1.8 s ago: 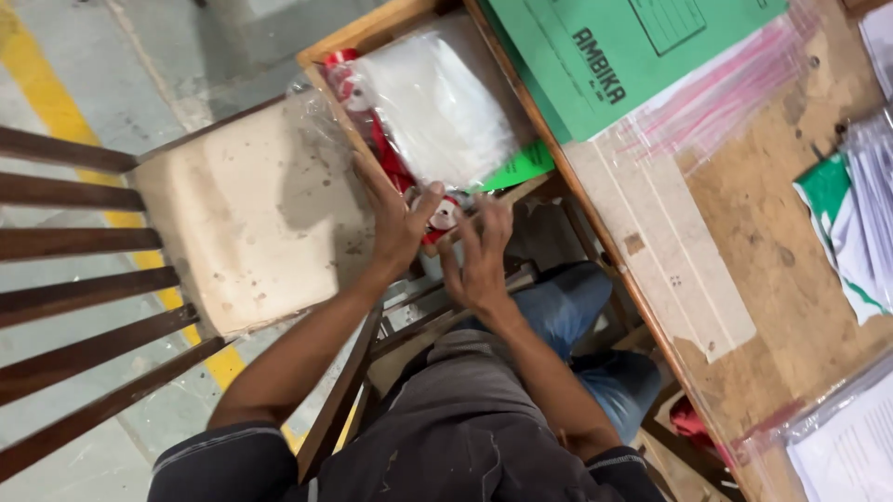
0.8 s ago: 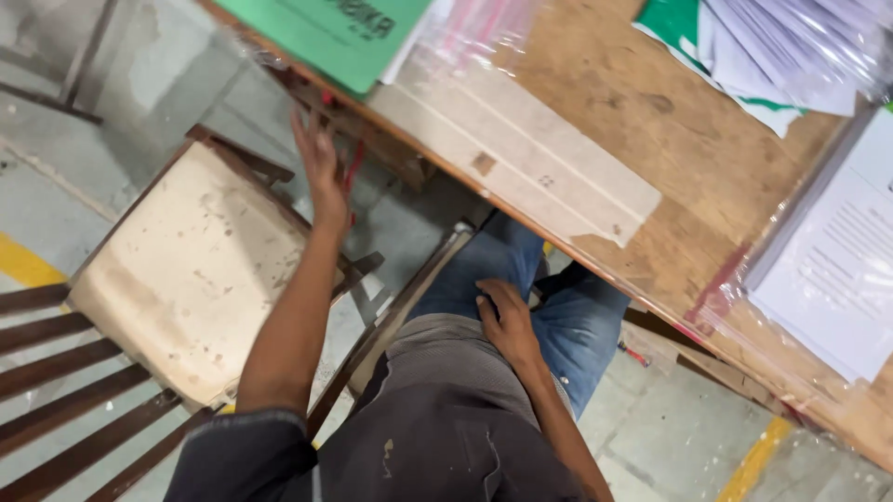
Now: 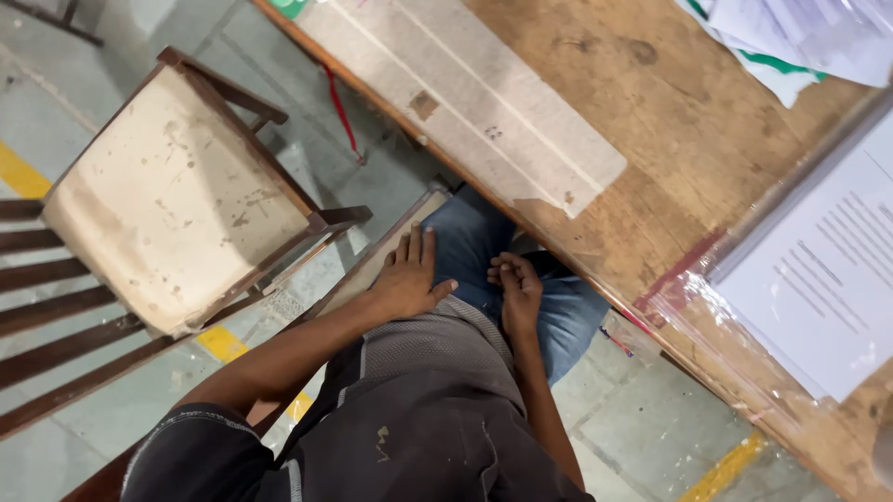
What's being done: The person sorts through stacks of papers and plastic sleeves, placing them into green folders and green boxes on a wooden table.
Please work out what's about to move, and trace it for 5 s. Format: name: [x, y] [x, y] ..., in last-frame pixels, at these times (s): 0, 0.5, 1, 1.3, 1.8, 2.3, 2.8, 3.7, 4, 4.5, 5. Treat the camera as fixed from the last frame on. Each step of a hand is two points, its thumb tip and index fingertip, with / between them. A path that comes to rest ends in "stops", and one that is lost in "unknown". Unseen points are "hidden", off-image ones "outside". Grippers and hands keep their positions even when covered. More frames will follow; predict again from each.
LUMZ sheets in clear plastic bag: [809, 272] [809, 272] [809, 272] [830, 252] [697, 245] [655, 214] [648, 215] [658, 216] stops
left hand: [454, 285]/[426, 229] [479, 266]/[482, 225] [594, 372]/[608, 351] [765, 292]/[786, 208] [634, 279]/[642, 246] [587, 250]/[583, 219] [586, 248]/[587, 214] [586, 252]/[590, 213] [588, 254]/[594, 219] [587, 256]/[588, 223] [583, 255]/[587, 221]
right hand: [505, 267]/[502, 255] [563, 330]/[585, 324] [812, 428]/[862, 446] [822, 355]/[867, 375] [706, 351]/[726, 328] outside outside outside [863, 271]/outside outside outside

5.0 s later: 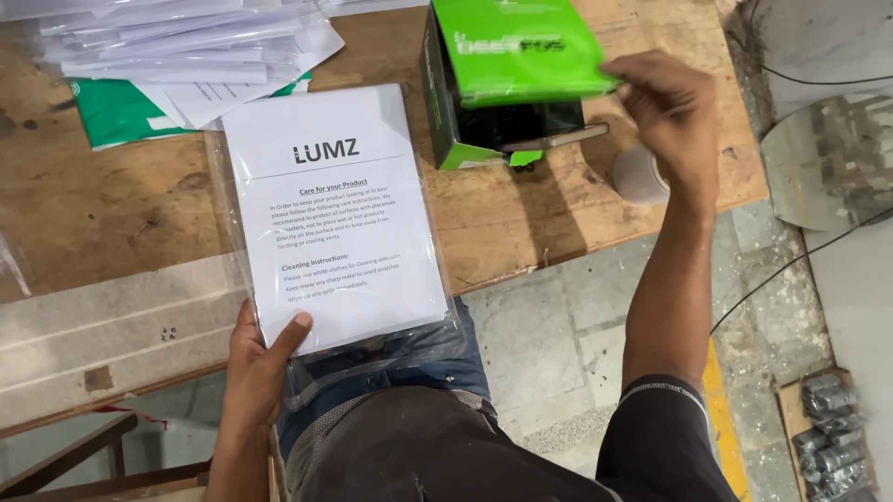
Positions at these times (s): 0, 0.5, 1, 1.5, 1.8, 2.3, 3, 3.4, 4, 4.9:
LUMZ sheets in clear plastic bag: [335, 223] [330, 216] [319, 212] [320, 205] [324, 209] [323, 218] [325, 230] [338, 245] stops
bright green DEERFOS box: [513, 81] [502, 81] [505, 77] [498, 93] stops
thin metal blade: hidden hidden hidden hidden hidden hidden [651, 224] [575, 298] [362, 359] [234, 440]
wide wooden drawer with papers: hidden hidden hidden hidden hidden hidden hidden hidden [177, 383] [265, 422]
left hand: [303, 316]/[291, 287] [303, 311]/[288, 287] [292, 318]/[276, 288] [289, 314]/[277, 283] [289, 316]/[273, 278] [290, 318]/[274, 288] [297, 323]/[281, 281] [230, 388]/[249, 380] [142, 396]/[140, 396] [201, 489]/[152, 474]
right hand: [609, 94]/[600, 71] outside [601, 102]/[599, 76] [445, 191]/[594, 144] [443, 183]/[573, 153] [640, 225]/[670, 197] [659, 256]/[645, 252] [605, 315]/[603, 312] [379, 392]/[375, 385] [303, 440]/[262, 446]

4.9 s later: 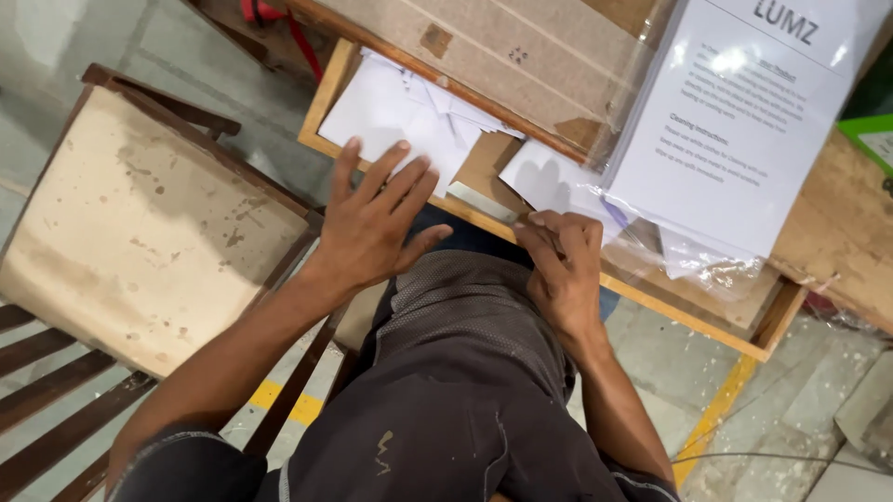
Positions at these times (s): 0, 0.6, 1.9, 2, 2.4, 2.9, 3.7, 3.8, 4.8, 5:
LUMZ sheets in clear plastic bag: [746, 105] [746, 105] [630, 131] [628, 134] [673, 119] [657, 131] stops
bright green DEERFOS box: [873, 132] [873, 132] [873, 132] [873, 132] [873, 132] outside outside stops
left hand: [437, 218]/[419, 169] [479, 210]/[457, 121] [565, 200]/[569, 174] [570, 195]/[570, 166] [616, 121]/[620, 90] [867, 184]/outside [849, 195]/outside [871, 145]/outside outside outside
right hand: [538, 252]/[520, 227] [600, 281]/[603, 276] [591, 257]/[588, 249] [592, 259]/[586, 251] [735, 323]/[736, 310] outside outside outside outside outside

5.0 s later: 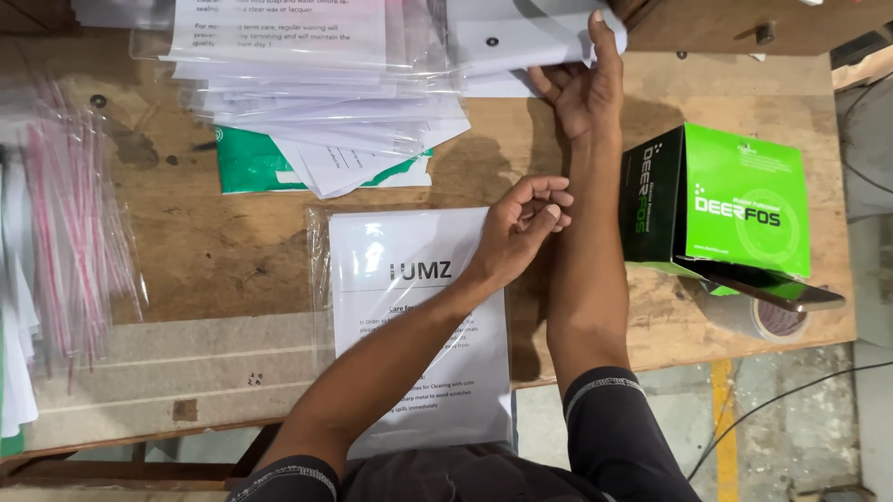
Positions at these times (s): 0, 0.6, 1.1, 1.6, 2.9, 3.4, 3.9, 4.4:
stack of white paper: [530, 31] [523, 29] [545, 29] [517, 14] [521, 29] [561, 37] [541, 62] [554, 49]
pile of leaflets in plastic sleeves: [307, 70] [307, 70] [307, 70] [307, 70] [307, 70] [307, 70] [307, 70] [348, 98]
left hand: [554, 209]/[564, 183] [555, 204]/[562, 182] [552, 194]/[554, 166] [533, 181]/[533, 158] [541, 173]/[544, 153] [541, 174]/[544, 154] [541, 176]/[544, 154] [487, 155]/[462, 128]
right hand: [600, 21]/[571, 23] [499, 38]/[574, 3] [530, 45]/[536, 37] [491, 47]/outside [500, 46]/outside [559, 33]/[589, 23] [601, 44]/[663, 28] [429, 87]/[452, 17]

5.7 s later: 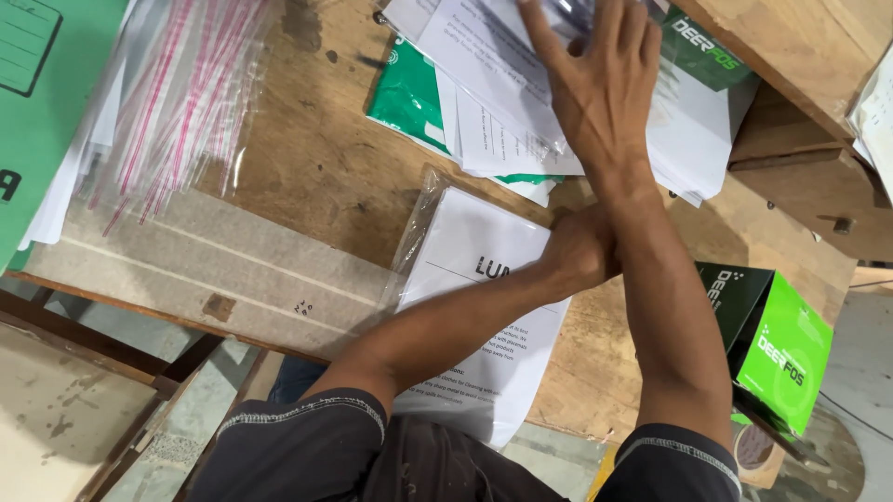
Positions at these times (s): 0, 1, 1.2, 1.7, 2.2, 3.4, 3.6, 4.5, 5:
pile of leaflets in plastic sleeves: [537, 35] [558, 30] [586, 24] [586, 29] [526, 63] [528, 57] [598, 31] [533, 223] [533, 223]
green copier paper pack: [426, 109] [426, 109] [426, 109] [426, 109] [426, 109] [433, 69] [513, 41] [393, 208] [429, 340]
loose printed instruction sheets: [495, 125] [495, 125] [495, 125] [495, 125] [495, 125] [474, 96] [559, 40] [516, 264] [457, 334]
left hand: [626, 241]/[623, 235] [630, 229]/[616, 236] [613, 225]/[619, 215] [610, 213]/[620, 214] [624, 232]/[642, 223] [629, 265]/[641, 237] [645, 249]/[633, 247] [641, 283]/[655, 262] outside
right hand: [598, 55]/[530, 6] [513, 59]/[532, 32] [570, 43]/[551, 13] [576, 53]/[552, 23] [519, 132]/[486, 112] [487, 126]/[513, 122] [574, 81]/[576, 68] [586, 283]/[601, 275] [492, 460]/[476, 435]

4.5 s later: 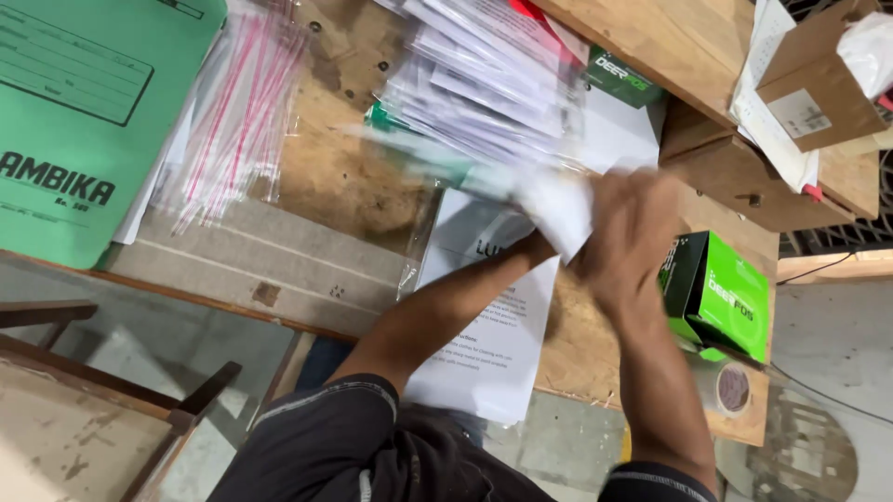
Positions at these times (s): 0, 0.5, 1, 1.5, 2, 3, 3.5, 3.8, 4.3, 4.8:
green copier paper pack: [440, 156] [465, 276] [485, 278] [485, 278] [485, 278] [352, 262] [353, 253] [374, 262] [376, 234] [412, 242]
loose printed instruction sheets: [530, 192] [483, 293] [494, 303] [501, 318] [511, 336] [555, 337] [550, 382] [584, 366] [570, 393] [561, 332]
left hand: [619, 245]/[627, 228] outside [467, 384]/[454, 321] [434, 347]/[404, 287] [436, 329]/[429, 285] [374, 305]/[338, 278] [391, 290]/[402, 266] [431, 317]/[425, 275] [423, 295]/[436, 244] [505, 323]/[494, 316]
right hand: [581, 205]/[591, 184] [521, 401]/[505, 375] [551, 410]/[543, 372] [560, 343]/[598, 312] [555, 364]/[562, 348] [618, 402]/[611, 373] [603, 419]/[620, 387] [628, 402]/[636, 385] outside/[634, 501] [590, 394]/[598, 369]

